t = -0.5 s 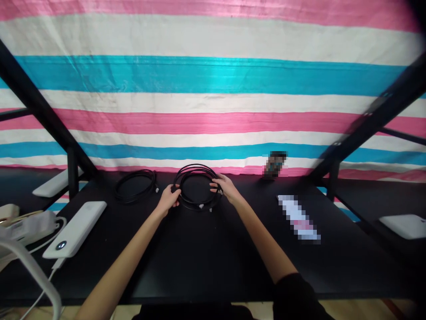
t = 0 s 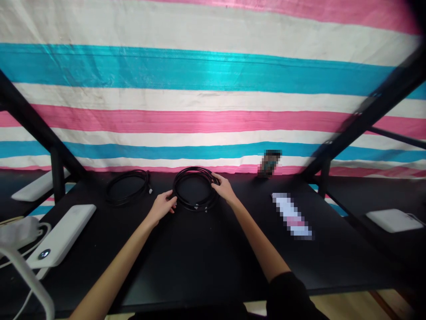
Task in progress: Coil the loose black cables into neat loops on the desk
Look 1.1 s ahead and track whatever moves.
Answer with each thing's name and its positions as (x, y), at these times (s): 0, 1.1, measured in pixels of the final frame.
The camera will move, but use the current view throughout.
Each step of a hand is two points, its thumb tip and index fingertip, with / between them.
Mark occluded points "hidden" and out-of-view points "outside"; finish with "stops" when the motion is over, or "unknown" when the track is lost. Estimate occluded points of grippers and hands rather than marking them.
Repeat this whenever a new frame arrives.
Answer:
left hand: (176, 197)/(174, 190) (129, 238)/(131, 226)
right hand: (213, 184)/(210, 173) (229, 235)/(223, 229)

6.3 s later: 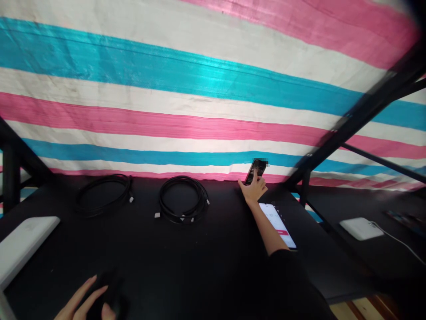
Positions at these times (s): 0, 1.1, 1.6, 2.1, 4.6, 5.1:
right hand: (240, 179)/(256, 170) (240, 179)/(255, 170) (230, 187)/(244, 177) (217, 229)/(214, 220) (251, 166)/(265, 167) (248, 167)/(266, 169)

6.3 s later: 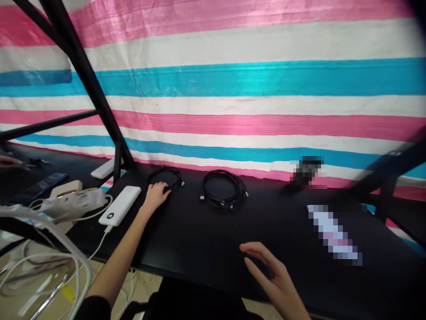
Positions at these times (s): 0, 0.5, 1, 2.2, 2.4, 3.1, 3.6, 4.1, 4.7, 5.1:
black HDMI cable: (164, 180) (180, 179) (178, 232) (212, 242) (242, 264) (205, 289) (196, 249) (213, 243) (197, 249) (186, 241)
left hand: (169, 188)/(169, 187) (167, 192)/(166, 195) (142, 232)/(153, 230) (158, 215)/(163, 221) (204, 235)/(209, 238) (181, 240)/(162, 273) (108, 203)/(120, 204) (94, 211)/(105, 214) (126, 229)/(147, 225) (126, 227)/(149, 224)
right hand: (246, 259)/(240, 250) (236, 228)/(248, 203) (222, 260)/(214, 250) (295, 255)/(261, 238) (259, 261)/(236, 245) (223, 260)/(208, 249) (287, 277)/(274, 275) unknown

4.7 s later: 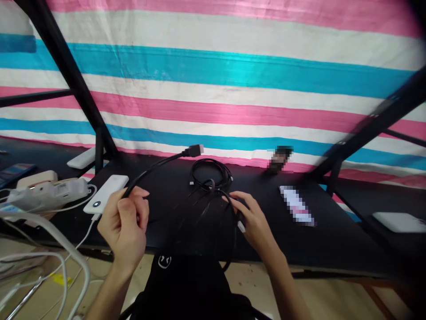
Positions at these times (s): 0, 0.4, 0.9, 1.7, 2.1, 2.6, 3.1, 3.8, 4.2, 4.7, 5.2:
black HDMI cable: (193, 213) (184, 210) (192, 211) (198, 210) (198, 203) (207, 203) (224, 219) (220, 202) (212, 199) (218, 209) (215, 205)
left hand: (128, 195)/(146, 195) (128, 194)/(148, 194) (118, 181)/(134, 181) (149, 179)/(156, 181) (152, 175)/(159, 179) (167, 175)/(172, 184) (222, 204)/(217, 197) (205, 191)/(201, 201) (190, 186)/(191, 207) (207, 195)/(198, 213) (201, 182)/(188, 200)
right hand: (239, 208)/(226, 198) (223, 211)/(231, 194) (245, 199)/(245, 204) (235, 210)/(226, 192) (211, 197)/(218, 197) (217, 189)/(222, 198) (223, 177)/(223, 183) (233, 187)/(244, 201) (229, 192)/(233, 181) (219, 211)/(220, 212) (232, 187)/(229, 181)

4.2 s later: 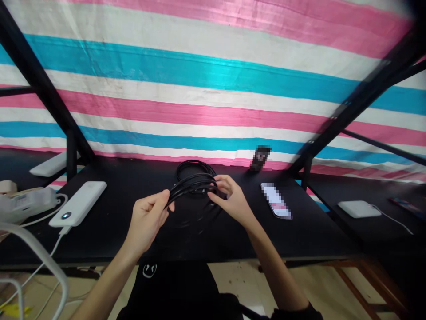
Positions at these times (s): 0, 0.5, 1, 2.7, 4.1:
black HDMI cable: (192, 201) (196, 211) (193, 207) (193, 202) (202, 215)
left hand: (167, 189)/(169, 210) (185, 197)/(176, 217) (178, 184)/(166, 204) (179, 189)/(163, 210) (184, 208)/(167, 228)
right hand: (209, 193)/(213, 182) (195, 213)/(198, 214) (209, 187)/(208, 182) (204, 191)/(210, 180) (221, 212)/(226, 189)

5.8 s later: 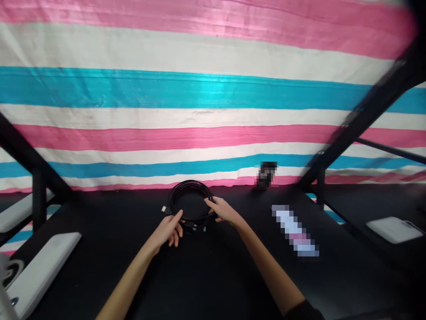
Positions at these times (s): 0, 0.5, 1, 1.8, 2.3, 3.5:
left hand: (186, 211)/(185, 225) (148, 219)/(147, 234) (152, 226)/(148, 239) stops
right hand: (205, 200)/(205, 202) (230, 214)/(230, 218) (228, 216)/(229, 219) stops

